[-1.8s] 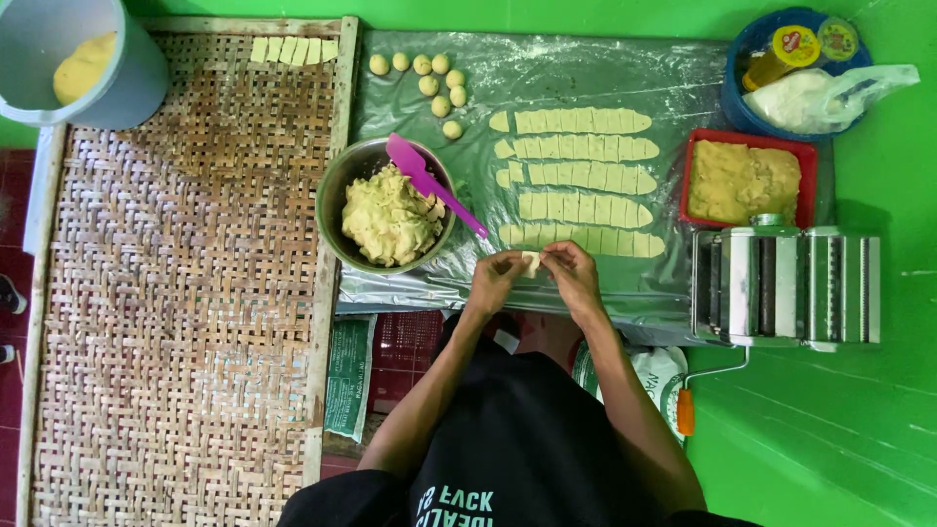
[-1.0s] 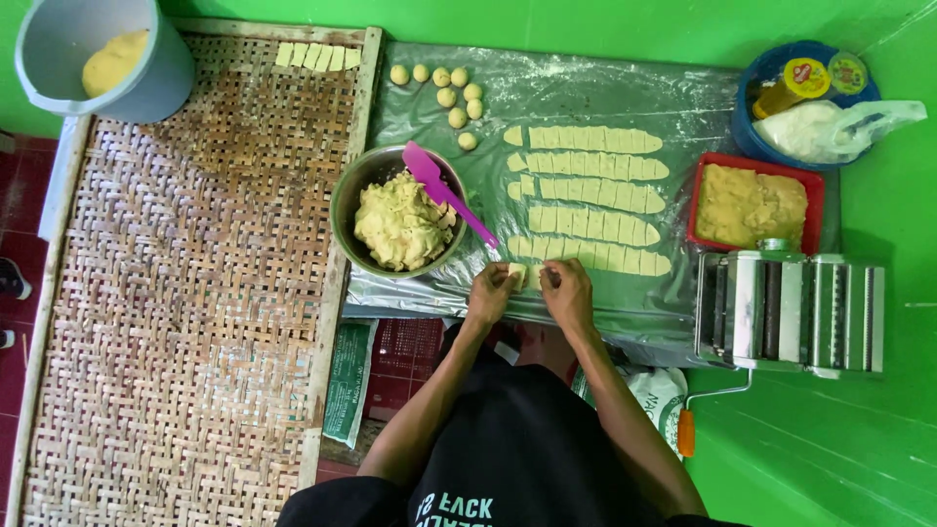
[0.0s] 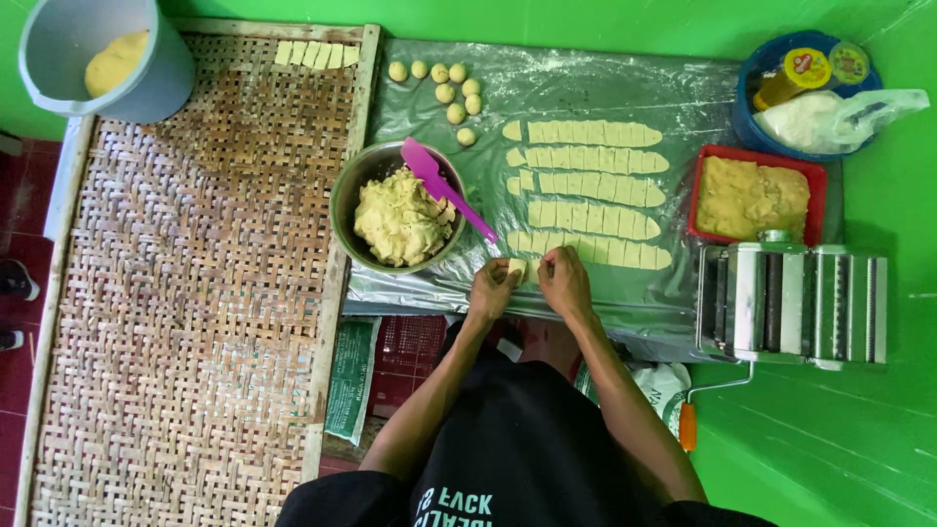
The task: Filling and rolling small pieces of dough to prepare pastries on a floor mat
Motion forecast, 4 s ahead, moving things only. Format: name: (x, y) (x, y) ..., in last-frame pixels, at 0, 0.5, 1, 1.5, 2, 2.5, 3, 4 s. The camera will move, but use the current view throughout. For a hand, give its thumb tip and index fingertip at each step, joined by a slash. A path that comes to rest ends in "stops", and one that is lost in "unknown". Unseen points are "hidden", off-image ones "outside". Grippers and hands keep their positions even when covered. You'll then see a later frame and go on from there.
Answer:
flat rectangular dough piece: (517, 269) (515, 270) (516, 270) (515, 265) (500, 282) (334, 201) (203, 103) hidden
flat rectangular dough piece: (534, 271) (534, 273) (536, 271) (542, 265) (522, 268) (350, 187) (234, 90) (252, 64)
left hand: (518, 273)/(515, 264) (518, 273)/(514, 264) (519, 275)/(514, 266) (519, 269)/(513, 261) (505, 284)/(502, 280) (342, 201)/(355, 195) (237, 102)/(244, 110) (243, 63)/(252, 83)
right hand: (543, 265)/(547, 264) (542, 269)/(541, 260) (532, 272)/(537, 267) (543, 263)/(543, 257) (527, 261)/(529, 255) (357, 188)/(361, 179) (243, 89)/(249, 89) (263, 63)/(261, 59)

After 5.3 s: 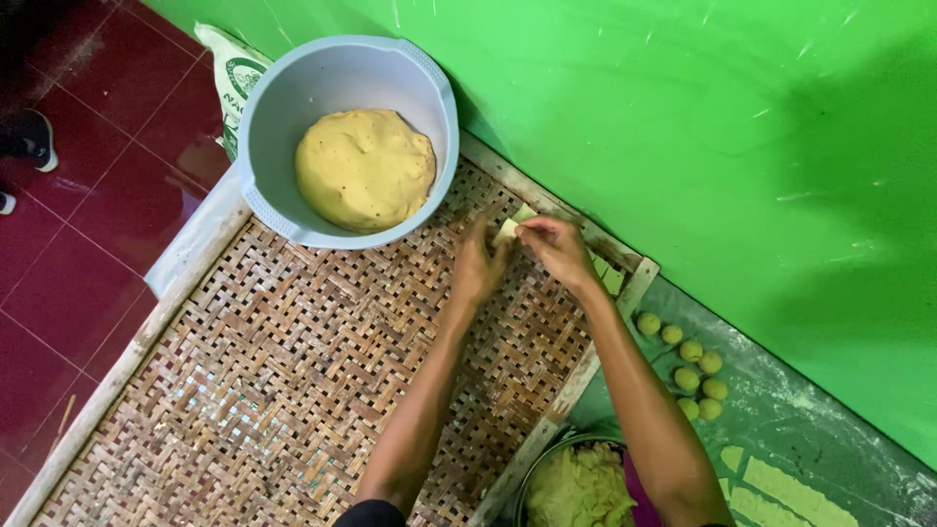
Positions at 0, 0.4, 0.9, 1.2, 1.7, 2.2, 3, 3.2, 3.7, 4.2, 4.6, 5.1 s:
flat rectangular dough piece: (507, 231) (507, 214) (508, 209) stops
left hand: (513, 238)/(505, 210) (501, 222)/(485, 214) (503, 227)/(499, 224) (495, 309)/(488, 289) (552, 464)/(560, 448) outside outside outside outside outside outside outside
right hand: (518, 233)/(517, 229) (518, 216)/(517, 208) (518, 211)/(521, 208) (534, 211)/(537, 209) (643, 374)/(642, 358) outside outside outside outside outside outside outside

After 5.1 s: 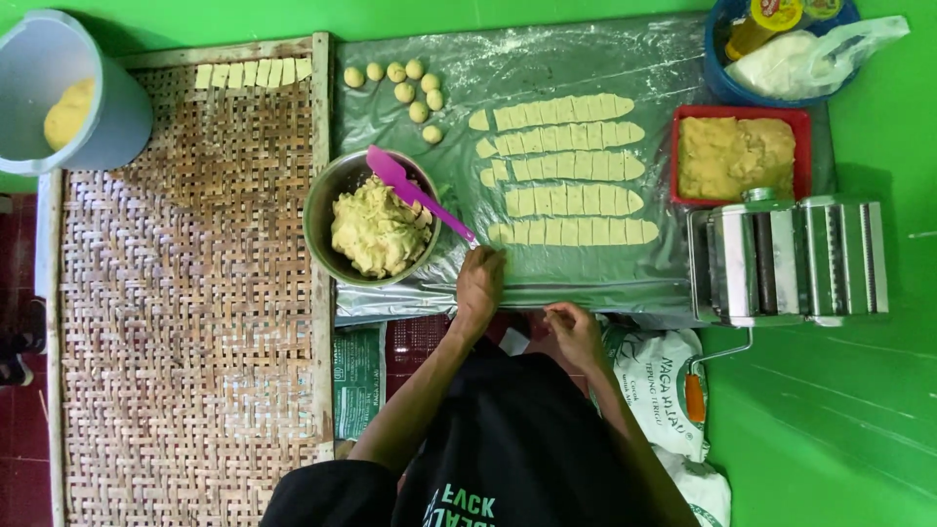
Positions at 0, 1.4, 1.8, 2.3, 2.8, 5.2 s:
small flat dough piece: hidden (339, 224) (212, 155) (187, 88) (211, 93) (179, 89)
left hand: (505, 261)/(506, 257) (339, 237)/(300, 183) (224, 168)/(223, 169) (189, 96)/(193, 102) (200, 90)/(206, 115) (510, 379)/(517, 374)
right hand: (547, 315)/(544, 310) (343, 226)/(337, 214) (190, 143)/(195, 139) (173, 79)/(170, 76) (203, 84)/(200, 82) unknown

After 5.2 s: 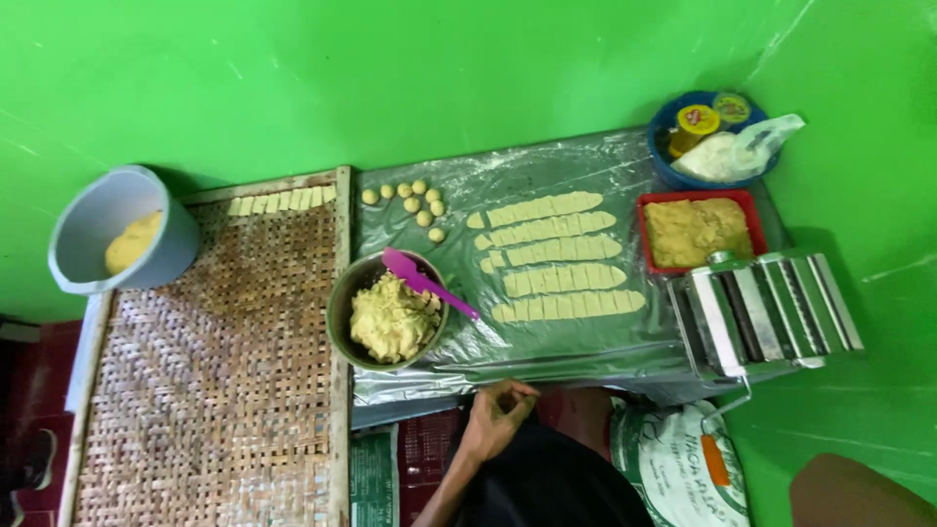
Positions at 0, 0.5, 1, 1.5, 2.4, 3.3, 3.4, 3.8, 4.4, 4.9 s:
tapered dough end piece: (637, 300) (637, 300) (637, 300) (637, 300) (637, 300) (633, 297) (623, 298) (525, 265) (330, 254) (319, 207)
flat rectangular dough piece: (622, 302) (622, 302) (622, 302) (622, 302) hidden (612, 274) (598, 288) (510, 295) (308, 273) hidden
left hand: (528, 405)/(534, 400) (516, 403)/(523, 399) (526, 377)/(532, 374) (575, 333)/(581, 334) (611, 295)/(608, 285) (601, 271)/(603, 258) (590, 282)/(592, 268) (508, 281)/(514, 279) (318, 260)/(320, 258) (312, 212)/(315, 215)

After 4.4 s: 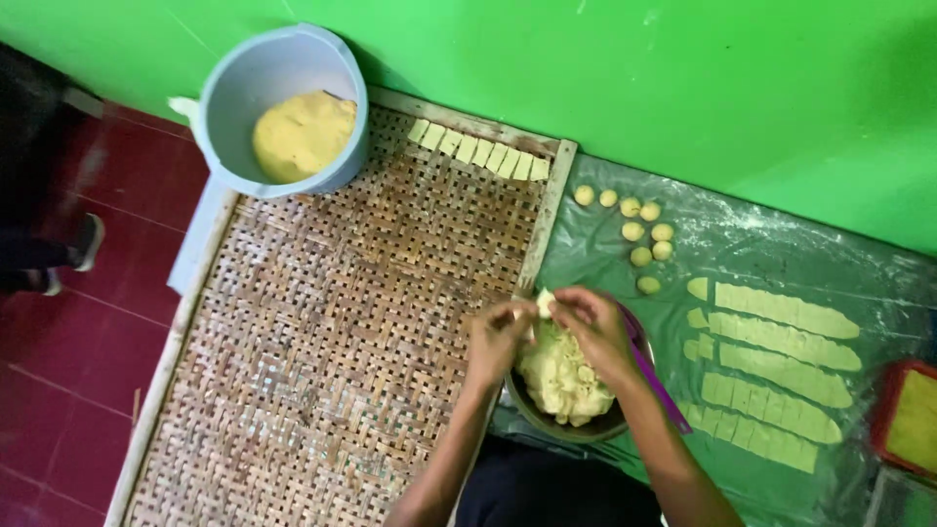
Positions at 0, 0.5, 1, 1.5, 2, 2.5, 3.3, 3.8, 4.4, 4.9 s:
tapered dough end piece: (545, 303) (508, 188) (507, 178) (509, 179) hidden hidden (518, 178) stops
flat rectangular dough piece: (527, 331) hidden hidden hidden (490, 181) (497, 173) stops
left hand: (538, 314)/(536, 306) (502, 196)/(502, 198) (508, 196)/(500, 198) (509, 196)/(500, 193) (494, 184)/(485, 162) (495, 180)/(487, 168) (496, 190)/(494, 179) (598, 272)/(606, 262) (790, 458)/(802, 453) (772, 436)/(777, 422)
right hand: (549, 303)/(553, 293) (515, 194)/(518, 188) (515, 183)/(516, 175) (517, 179)/(518, 169) (503, 186)/(503, 180) (506, 174)/(505, 167) (563, 204)/(565, 185) (695, 319)/(707, 302) (791, 438)/(801, 431) (782, 431)/(787, 433)

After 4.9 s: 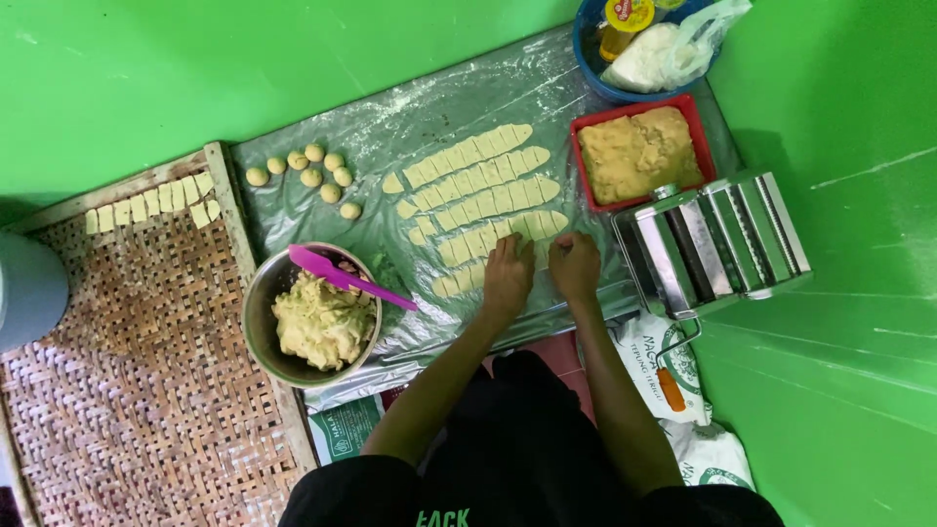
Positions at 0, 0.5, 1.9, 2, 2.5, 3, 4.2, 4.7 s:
flat rectangular dough piece: hidden (552, 260) (312, 335) (280, 337) (190, 280) (184, 238) (173, 244) (153, 253)
flat rectangular dough piece: hidden hidden (357, 352) (332, 358) (223, 301) hidden hidden hidden
left hand: (533, 260)/(531, 247) (537, 254)/(530, 253) (323, 345)/(339, 337) (300, 349)/(309, 342) (186, 291)/(195, 294) (154, 259)/(169, 257) (169, 256)/(179, 257) (168, 258)/(177, 262)
right hand: (553, 248)/(559, 246) (557, 260)/(557, 253) (314, 334)/(313, 322) (281, 337)/(281, 325) (196, 274)/(193, 268) (185, 231)/(181, 226) (173, 229)/(166, 226) (164, 243)/(151, 244)

